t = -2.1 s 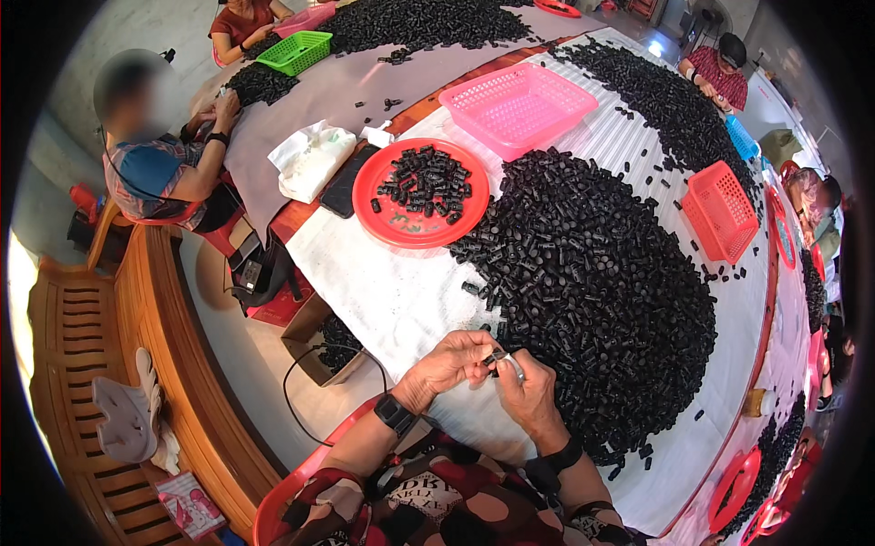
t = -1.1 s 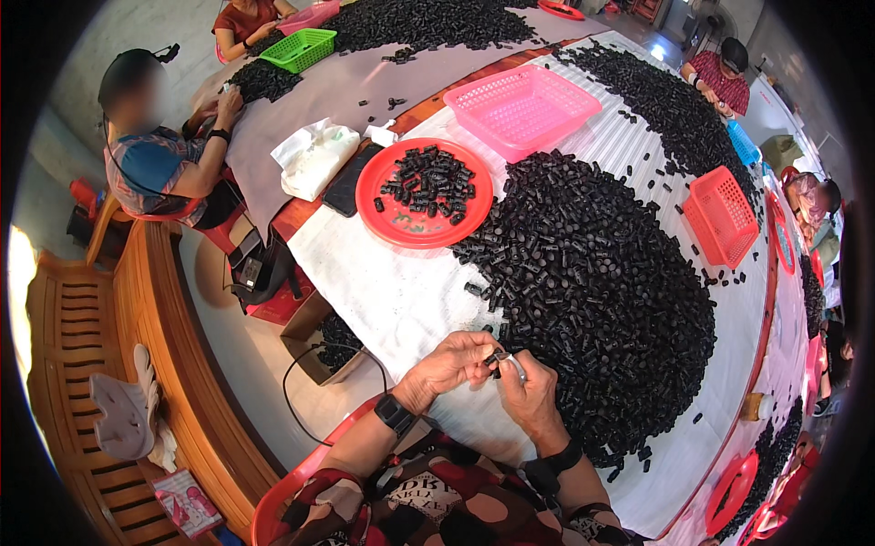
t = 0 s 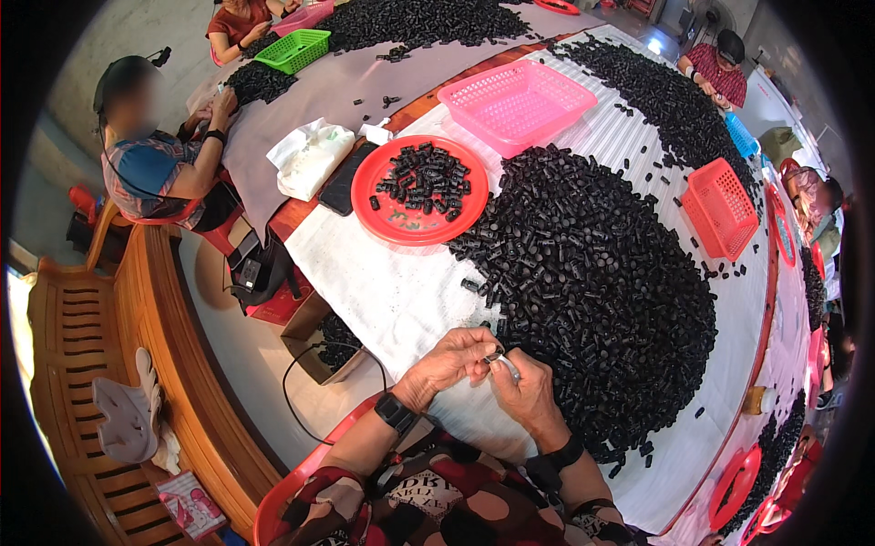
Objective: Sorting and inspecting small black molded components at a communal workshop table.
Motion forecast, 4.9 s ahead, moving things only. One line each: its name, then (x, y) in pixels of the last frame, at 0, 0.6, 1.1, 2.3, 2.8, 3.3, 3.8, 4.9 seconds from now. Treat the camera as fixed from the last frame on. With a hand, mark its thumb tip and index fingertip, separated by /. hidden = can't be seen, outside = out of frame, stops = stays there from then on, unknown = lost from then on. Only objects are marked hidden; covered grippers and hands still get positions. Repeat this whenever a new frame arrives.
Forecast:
small black molded component: (469, 284) (469, 284) (469, 284) (491, 352) stops
left hand: (490, 345)/(496, 354) (489, 344)/(492, 354) (467, 288)/(465, 295) (480, 343)/(494, 347) (480, 344)/(492, 354) stops

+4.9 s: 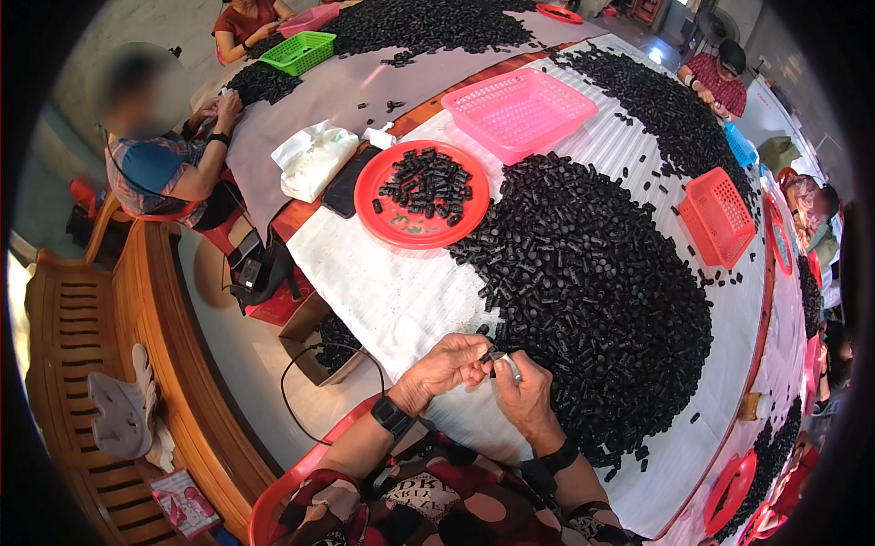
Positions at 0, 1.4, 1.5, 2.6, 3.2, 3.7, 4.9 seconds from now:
left hand: (482, 345)/(488, 359) (481, 347)/(487, 362) (481, 348)/(487, 363) (483, 343)/(485, 356) (482, 343)/(485, 356) (483, 345)/(485, 359) (474, 319)/(470, 310)

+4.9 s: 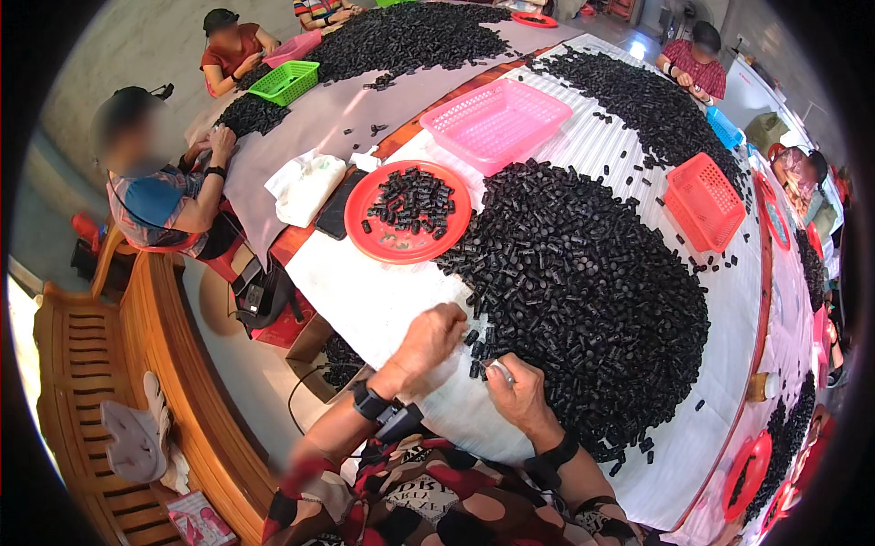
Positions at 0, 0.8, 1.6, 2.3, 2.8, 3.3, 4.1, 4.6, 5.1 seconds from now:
small black molded component: (472, 337) (478, 337) (477, 348) (475, 353) (474, 358) (476, 357) (481, 365) stops
left hand: (465, 326)/(461, 318) (476, 342)/(477, 330) (468, 341)/(482, 341) (468, 344)/(488, 349) (467, 355)/(478, 348) (467, 351)/(480, 350) (474, 358)/(488, 362) stops

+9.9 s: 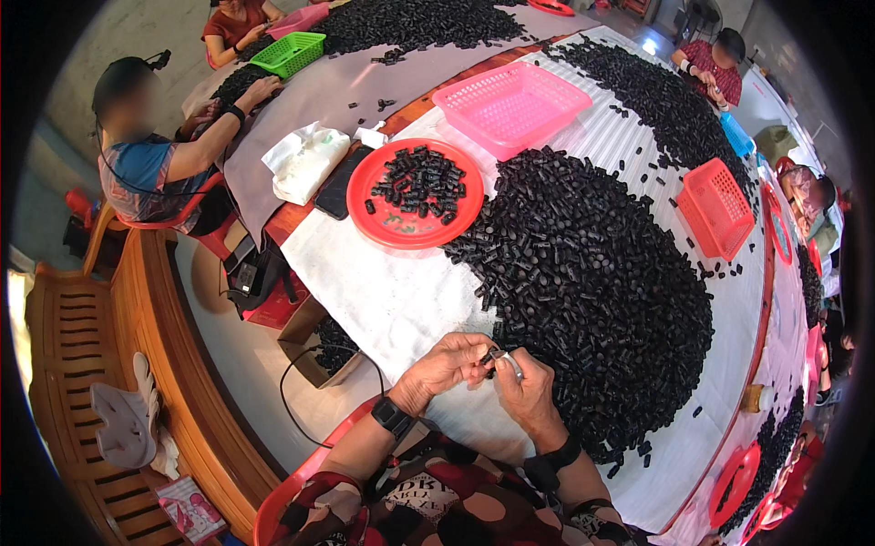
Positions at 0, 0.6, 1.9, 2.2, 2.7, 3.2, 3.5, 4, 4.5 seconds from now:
small metal trimming tool: (514, 364) (509, 366) (509, 368) (506, 368) (507, 373) (496, 371) (507, 370) stops
small black molded component: hidden hidden hidden hidden (473, 304) (466, 338) (474, 344) (483, 353) (485, 359)
left hand: (483, 346)/(492, 356) (484, 344)/(492, 356) (456, 253)/(450, 259) (469, 271)/(462, 261) (474, 310)/(468, 308) (452, 337)/(464, 334) (461, 339)/(477, 337) (473, 348)/(489, 352) (476, 350)/(484, 357)
right hand: (501, 360)/(509, 367) (495, 364)/(505, 369) (498, 364)/(505, 368) (495, 364)/(504, 368) (495, 370)/(501, 370) (493, 372)/(488, 369) (505, 369)/(499, 379) (496, 364)/(501, 365) (494, 363)/(501, 367)

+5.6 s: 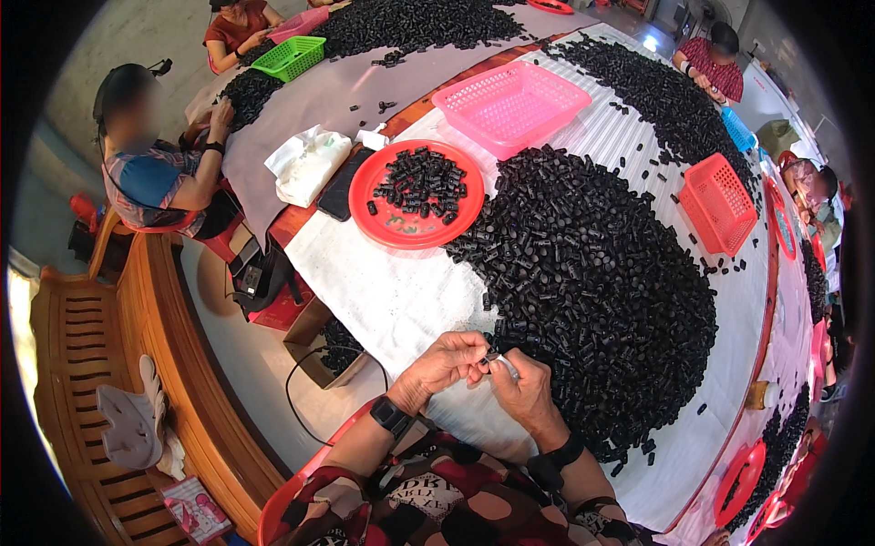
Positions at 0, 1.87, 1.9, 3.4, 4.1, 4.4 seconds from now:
left hand: (481, 348)/(482, 356) (478, 348)/(480, 361) (478, 348)/(480, 361) (478, 342)/(483, 356) (479, 343)/(484, 355) (471, 316)/(469, 321)

